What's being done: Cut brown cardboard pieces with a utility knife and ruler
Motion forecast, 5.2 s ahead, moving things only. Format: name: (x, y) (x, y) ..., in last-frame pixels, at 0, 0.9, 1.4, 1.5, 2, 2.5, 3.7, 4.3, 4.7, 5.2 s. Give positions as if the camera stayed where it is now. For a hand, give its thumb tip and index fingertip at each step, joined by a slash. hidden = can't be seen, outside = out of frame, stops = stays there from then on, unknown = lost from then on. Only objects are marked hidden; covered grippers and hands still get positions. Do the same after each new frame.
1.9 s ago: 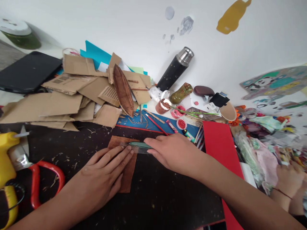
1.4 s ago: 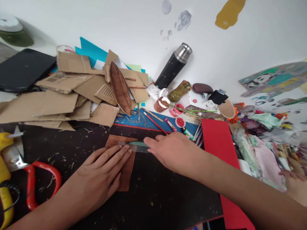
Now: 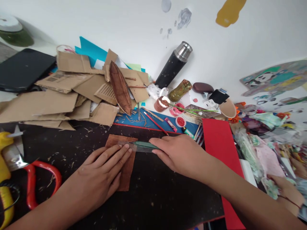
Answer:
green utility knife: (148, 145) (141, 143) (144, 145) (144, 145) (142, 143) (143, 144) (140, 143) (144, 144) (145, 144) (152, 143)
right hand: (155, 149)/(152, 145) (152, 147)/(150, 145) (152, 150)/(151, 147) (152, 150)/(150, 146) (151, 148)/(149, 144) (151, 149)/(148, 144) (148, 147)/(147, 144) (152, 149)/(152, 146) stops

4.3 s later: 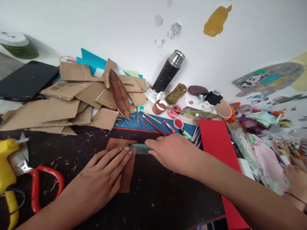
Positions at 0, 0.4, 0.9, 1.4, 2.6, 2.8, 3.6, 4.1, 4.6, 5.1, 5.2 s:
green utility knife: (143, 146) (144, 146) (151, 145) (148, 148) (152, 152) (153, 152) (153, 153) (150, 165) (151, 167) (138, 158) (140, 156)
clear plastic ruler: (140, 151) (140, 151) (140, 151) (140, 151) (140, 151) (140, 151) (138, 156) (138, 164) (141, 179) (138, 181) (141, 178)
left hand: (126, 175)/(136, 152) (127, 175)/(136, 151) (124, 172)/(134, 155) (120, 166)/(128, 143) (117, 176)/(119, 141) (116, 173)/(120, 141) (123, 177)/(133, 162) (117, 176)/(132, 162) (112, 176)/(131, 164) (120, 188)/(130, 165) (121, 186)/(129, 162)
right hand: (151, 150)/(151, 148) (151, 150)/(151, 148) (153, 150)/(147, 145) (149, 155)/(147, 147) (154, 159)/(153, 154) (154, 159)/(153, 154) (154, 160)/(152, 154) (151, 173)/(148, 163) (149, 178)/(151, 179) (138, 168)/(136, 163) (139, 166)/(136, 161)

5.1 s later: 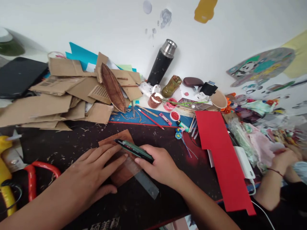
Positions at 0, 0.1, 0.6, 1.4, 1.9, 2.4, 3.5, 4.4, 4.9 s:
green utility knife: (136, 150) (138, 148) (132, 129) (137, 127) (137, 128) (135, 130) (134, 130) stops
clear plastic ruler: (138, 172) (140, 170) (141, 168) (141, 163) (141, 165) (139, 161) (140, 167) (140, 165) (142, 163)
reddish-brown cardboard square: (119, 157) (121, 155) (124, 149) (125, 148) (126, 148) (125, 147) (124, 151) stops
left hand: (119, 179)/(128, 157) (120, 178)/(127, 155) (126, 174)/(128, 150) (122, 171)/(126, 150) (122, 170)/(126, 151) (122, 166)/(129, 143) (123, 172)/(125, 150) (117, 157)/(122, 150) (118, 155)/(122, 147)
right hand: (137, 159)/(134, 155) (137, 157)/(134, 153) (134, 136)/(133, 131) (137, 134)/(135, 127) (136, 135)/(135, 130) (135, 137)/(133, 133) (134, 136)/(134, 132) (134, 137)/(134, 132) (133, 138)/(131, 132)

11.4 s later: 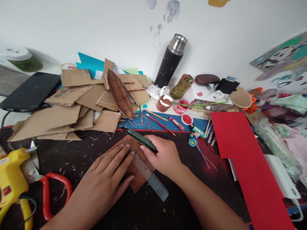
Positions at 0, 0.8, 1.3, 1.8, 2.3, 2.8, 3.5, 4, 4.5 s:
green utility knife: (141, 139) (147, 146) (152, 147) (151, 148) (153, 148) (150, 153) (147, 150) (144, 149) (142, 149)
right hand: (142, 145)/(140, 141) (146, 155)/(143, 150) (149, 156)/(149, 153) (149, 156)/(148, 154) (150, 157)/(147, 153) (152, 161)/(145, 152) (151, 158)/(146, 151) (149, 159)/(150, 151) (147, 159)/(150, 153)

